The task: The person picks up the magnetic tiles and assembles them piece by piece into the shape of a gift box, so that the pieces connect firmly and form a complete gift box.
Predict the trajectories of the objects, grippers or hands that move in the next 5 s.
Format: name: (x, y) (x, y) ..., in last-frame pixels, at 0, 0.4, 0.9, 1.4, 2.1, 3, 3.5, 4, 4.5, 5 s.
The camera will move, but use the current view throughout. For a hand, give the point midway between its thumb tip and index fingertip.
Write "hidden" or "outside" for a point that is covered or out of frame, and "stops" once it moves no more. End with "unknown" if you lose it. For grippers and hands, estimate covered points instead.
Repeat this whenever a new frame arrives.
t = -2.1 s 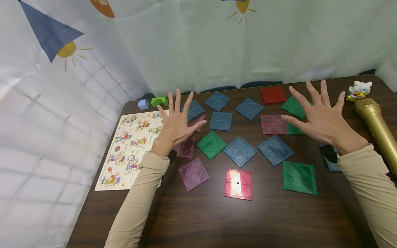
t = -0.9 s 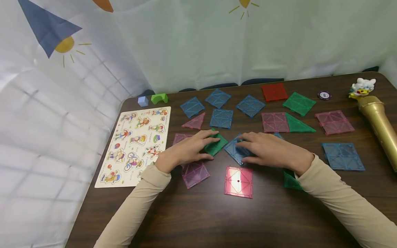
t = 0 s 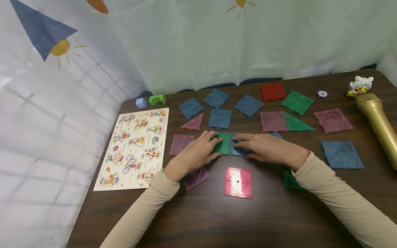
red square magnetic tile: (238, 183) (238, 183) (240, 179) (243, 167) stops
purple square magnetic tile: (196, 176) (196, 176) (196, 176) (196, 176) (196, 176) (198, 174) (217, 177) (221, 168) stops
left hand: (217, 147) (218, 148) (218, 147) (218, 147) (218, 146) (195, 174) (221, 182) (223, 170) (223, 168) (182, 154)
right hand: (235, 152) (228, 176) (232, 188) (235, 168) (235, 162) unknown

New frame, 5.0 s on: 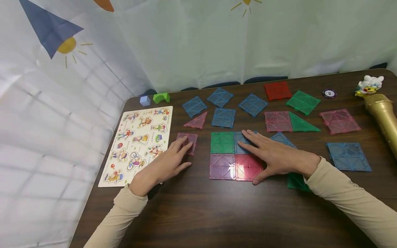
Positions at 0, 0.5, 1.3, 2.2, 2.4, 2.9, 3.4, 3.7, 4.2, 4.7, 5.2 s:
purple square magnetic tile: (187, 143) (200, 143) stops
blue square magnetic tile: (223, 118) (223, 118) (223, 118) (228, 120) (229, 119) (209, 135) (199, 172) (200, 169) (199, 172) stops
blue square magnetic tile: (282, 140) (282, 140) (282, 140) (282, 140) (282, 140) (282, 140) (282, 140) (282, 140) (282, 140) (278, 148) (273, 146)
left hand: (185, 153) (201, 153) (205, 146) (226, 120) (228, 119) (208, 135) (200, 171) (201, 168) (209, 165) stops

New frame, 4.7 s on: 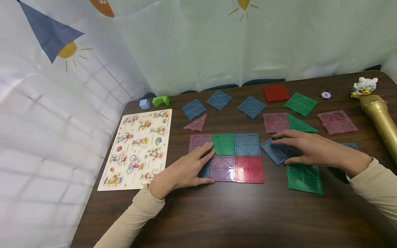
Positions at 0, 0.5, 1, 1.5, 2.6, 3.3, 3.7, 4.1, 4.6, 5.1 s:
green square magnetic tile: (304, 178) (304, 178) (304, 178) (304, 178) (304, 178) (304, 178) (304, 178) (302, 176) (287, 176) (277, 170)
purple square magnetic tile: (277, 123) (277, 123) (277, 123) (277, 123) (270, 123) (271, 116) stops
green triangular magnetic tile: (300, 125) (300, 125) (300, 125) (300, 125) (290, 122) (290, 115) (292, 118) stops
right hand: (275, 154) (264, 152) (263, 149) (263, 149) (276, 137) (276, 129) (279, 132) (298, 179) (280, 181) (270, 176)

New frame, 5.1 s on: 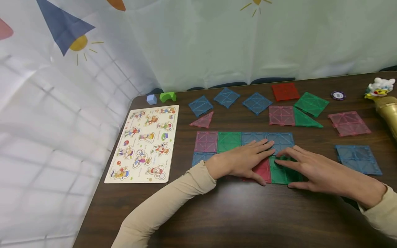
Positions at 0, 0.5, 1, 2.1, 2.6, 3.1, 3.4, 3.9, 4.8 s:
green square magnetic tile: (285, 170) (293, 173) stops
blue square magnetic tile: (257, 103) (257, 103) (256, 103) (257, 124) stops
blue square magnetic tile: (227, 98) (227, 98) (227, 98) (227, 98) (227, 98) (229, 96) (232, 102) (234, 124) (235, 125)
left hand: (267, 167) (273, 169) (274, 170) (273, 170) (236, 102) (228, 99) (227, 107) (233, 135) (212, 106)
right hand: (277, 176) (275, 148) (249, 118) (260, 139) (258, 144) stops

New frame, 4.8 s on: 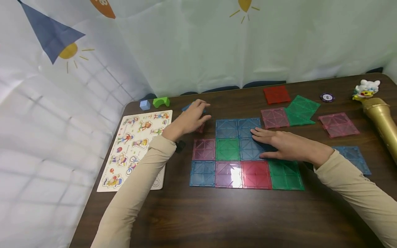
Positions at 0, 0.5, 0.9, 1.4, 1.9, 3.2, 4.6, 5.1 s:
blue square magnetic tile: (194, 109) (196, 109) (195, 109) (211, 125) (233, 201) stops
purple square magnetic tile: (275, 118) (275, 118) (275, 118) (275, 118) (275, 118) (272, 118) (276, 98) (264, 164)
left hand: (205, 111) (188, 109) (188, 107) (206, 124) (231, 203) (231, 203) unknown
right hand: (250, 148) (250, 147) (250, 147) (251, 148) (251, 147) (266, 122) (275, 99) (252, 166)

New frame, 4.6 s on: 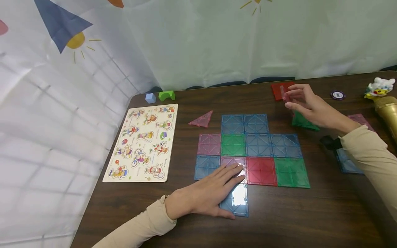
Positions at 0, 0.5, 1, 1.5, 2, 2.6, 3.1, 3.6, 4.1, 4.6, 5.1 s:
purple square magnetic tile: (209, 144) (209, 144) (209, 144) (209, 144) (209, 144) (211, 144) (211, 142) (212, 140) (215, 139) stops
blue square magnetic tile: (207, 166) (207, 166) (207, 166) (207, 166) (207, 166) (210, 168) (210, 166) (211, 165) (214, 163) stops
purple square magnetic tile: (285, 94) (272, 161) (273, 201) (269, 198) stops
right hand: (284, 96) (259, 162) (258, 202) (251, 199) (253, 185) (257, 174) stops

